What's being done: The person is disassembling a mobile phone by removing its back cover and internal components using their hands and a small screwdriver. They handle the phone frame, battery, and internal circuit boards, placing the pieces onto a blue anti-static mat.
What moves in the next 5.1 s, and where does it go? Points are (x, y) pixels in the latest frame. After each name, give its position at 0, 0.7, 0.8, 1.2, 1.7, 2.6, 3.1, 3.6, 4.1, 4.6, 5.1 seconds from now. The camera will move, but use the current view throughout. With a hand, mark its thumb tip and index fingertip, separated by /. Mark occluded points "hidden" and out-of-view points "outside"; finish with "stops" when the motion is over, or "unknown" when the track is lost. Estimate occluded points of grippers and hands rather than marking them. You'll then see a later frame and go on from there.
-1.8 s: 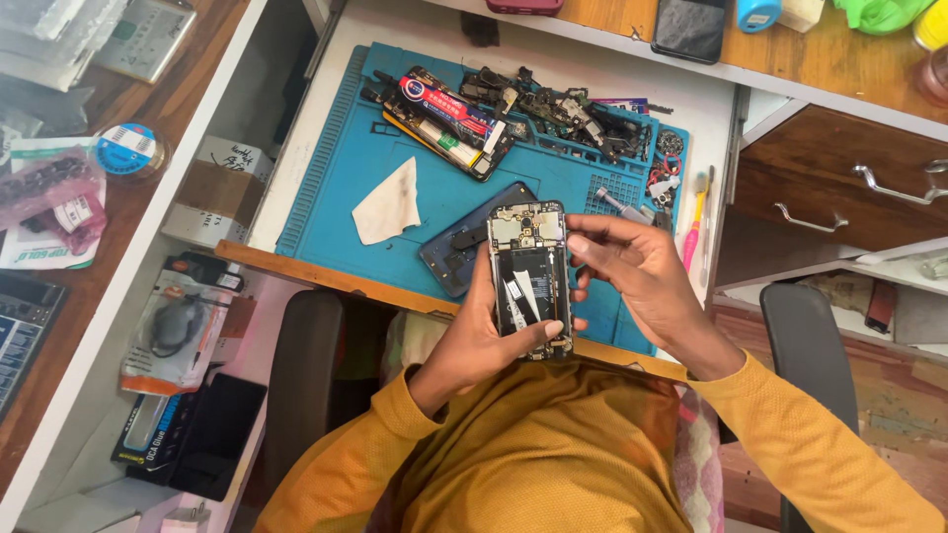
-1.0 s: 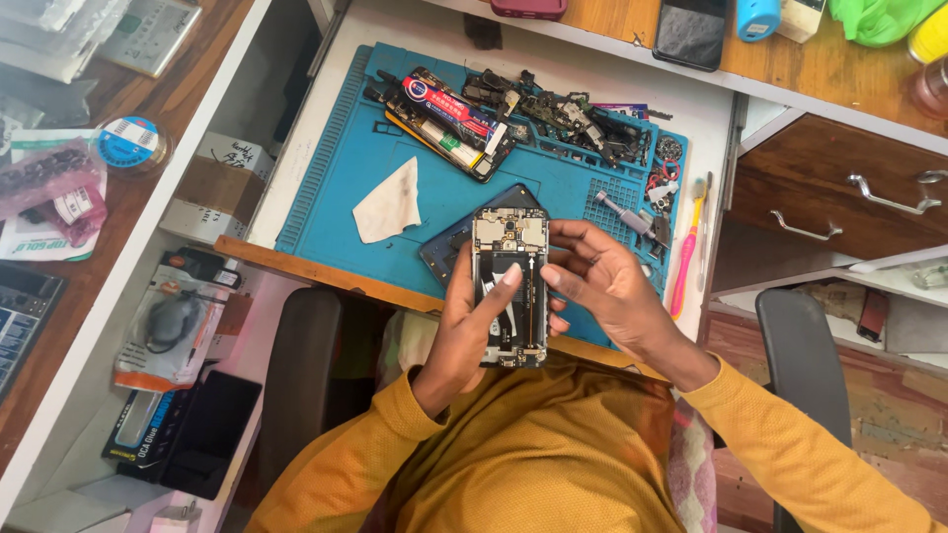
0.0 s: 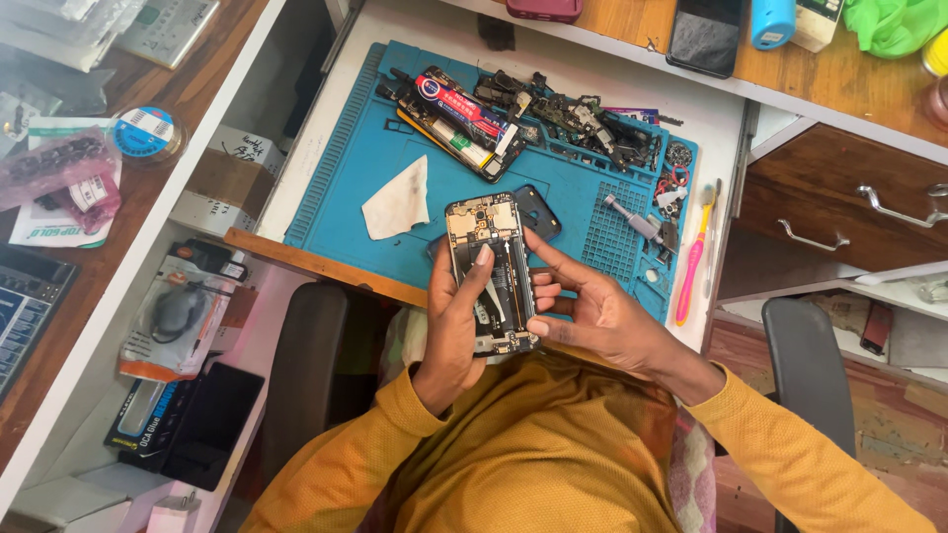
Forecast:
opened phone frame: (492, 275) (497, 271) (500, 273) (497, 274) (484, 296) (422, 261) (466, 282) (494, 302) (509, 317) stops
small black motherboard cover plate: hidden hidden hidden hidden hidden (511, 225) (555, 205) (546, 242) (523, 259) stops
left hand: (483, 253)/(482, 225) (532, 285)/(492, 229) (536, 285)/(500, 228) (492, 255)/(494, 208) (449, 229)/(509, 242) (365, 208)/(429, 200) (426, 220)/(457, 213) (453, 228)/(530, 248) (465, 234)/(535, 246) (488, 246)/(528, 243) (496, 248)/(533, 248)
right hand: (532, 332)/(525, 236) (542, 316)/(529, 243) (555, 295)/(533, 246) (626, 208)/(623, 192) (562, 257)/(555, 231) (507, 243)/(534, 202) (568, 238)/(577, 227) (563, 257)/(571, 214) (537, 270)/(543, 233) (526, 278)/(531, 243) (548, 257)/(530, 238)

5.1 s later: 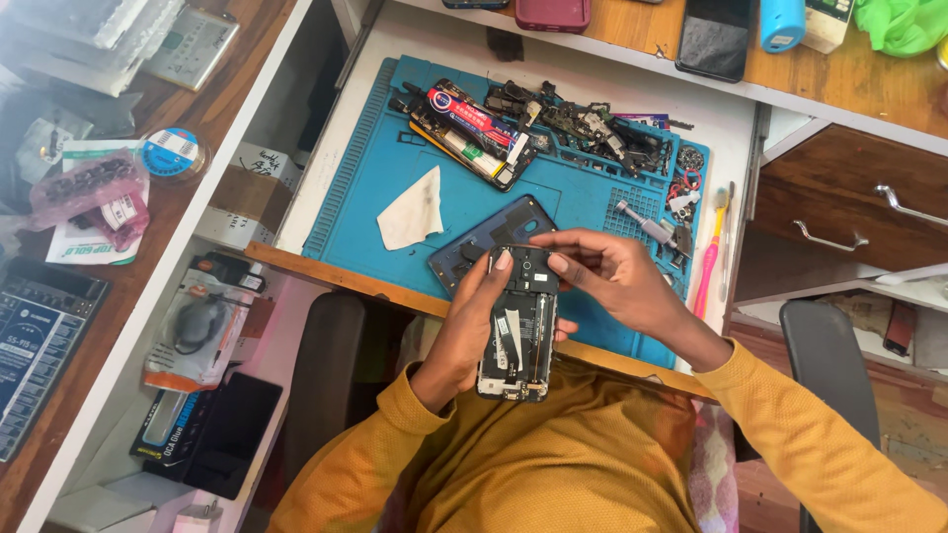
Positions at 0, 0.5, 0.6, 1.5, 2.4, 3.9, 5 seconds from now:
opened phone frame: (518, 323) (517, 321) (519, 321) (514, 321) (526, 328) (488, 306) (505, 297)
small black motherboard cover plate: (524, 269) (523, 269) (525, 270) (521, 268) (532, 279) (476, 252) (492, 244)
left hand: (501, 254)/(539, 253) (502, 254)/(538, 256) (502, 254)/(541, 254) (505, 251)/(527, 251) (522, 273)/(544, 245) (480, 251)/(474, 214) (505, 244)/(494, 201)
right hand: (554, 262)/(535, 243) (551, 263)/(534, 241) (556, 260)/(533, 253) (557, 265)/(535, 271) (553, 273)/(537, 263) (523, 307)/(512, 235) (568, 252)/(538, 233)

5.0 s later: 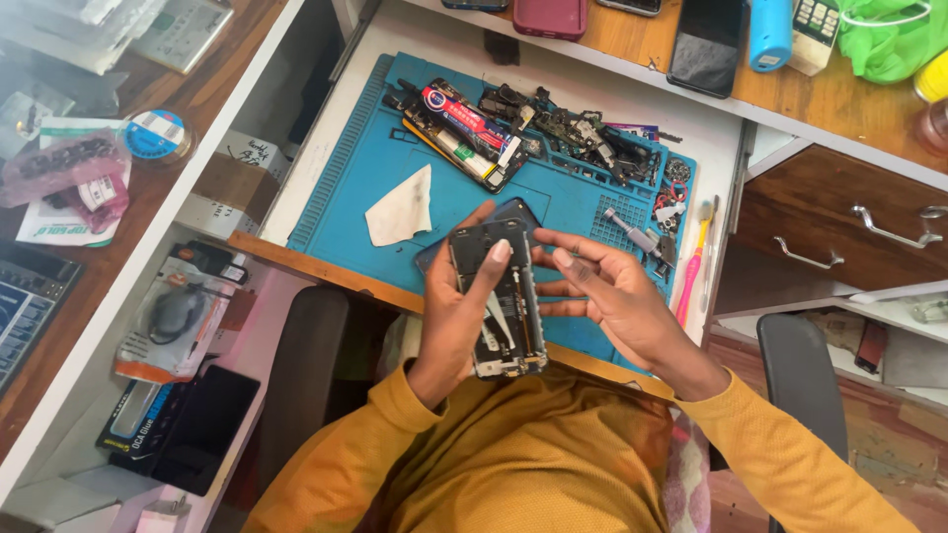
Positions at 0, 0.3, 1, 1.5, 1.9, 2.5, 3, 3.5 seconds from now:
opened phone frame: (499, 299) (552, 283) (600, 267) (567, 274) stops
small black motherboard cover plate: (487, 246) (542, 229) (599, 219) (570, 229) stops
small silver screwdriver: (635, 234) (635, 234) (635, 234) (635, 234) (632, 226) (642, 203) (542, 205) (581, 188)
left hand: (502, 245)/(493, 203) (562, 233)/(540, 189) (529, 241)/(515, 173) (511, 264)/(500, 187) (511, 263)/(508, 192) (494, 233)/(490, 179) (452, 274)/(452, 240) (542, 281)/(532, 271)
right hand: (564, 257)/(534, 237) (602, 252)/(576, 242) (631, 238)/(617, 235) (593, 246)/(596, 240) (615, 247)/(624, 231) (638, 224)/(652, 209) (537, 211)/(530, 198) (591, 187)/(580, 168)

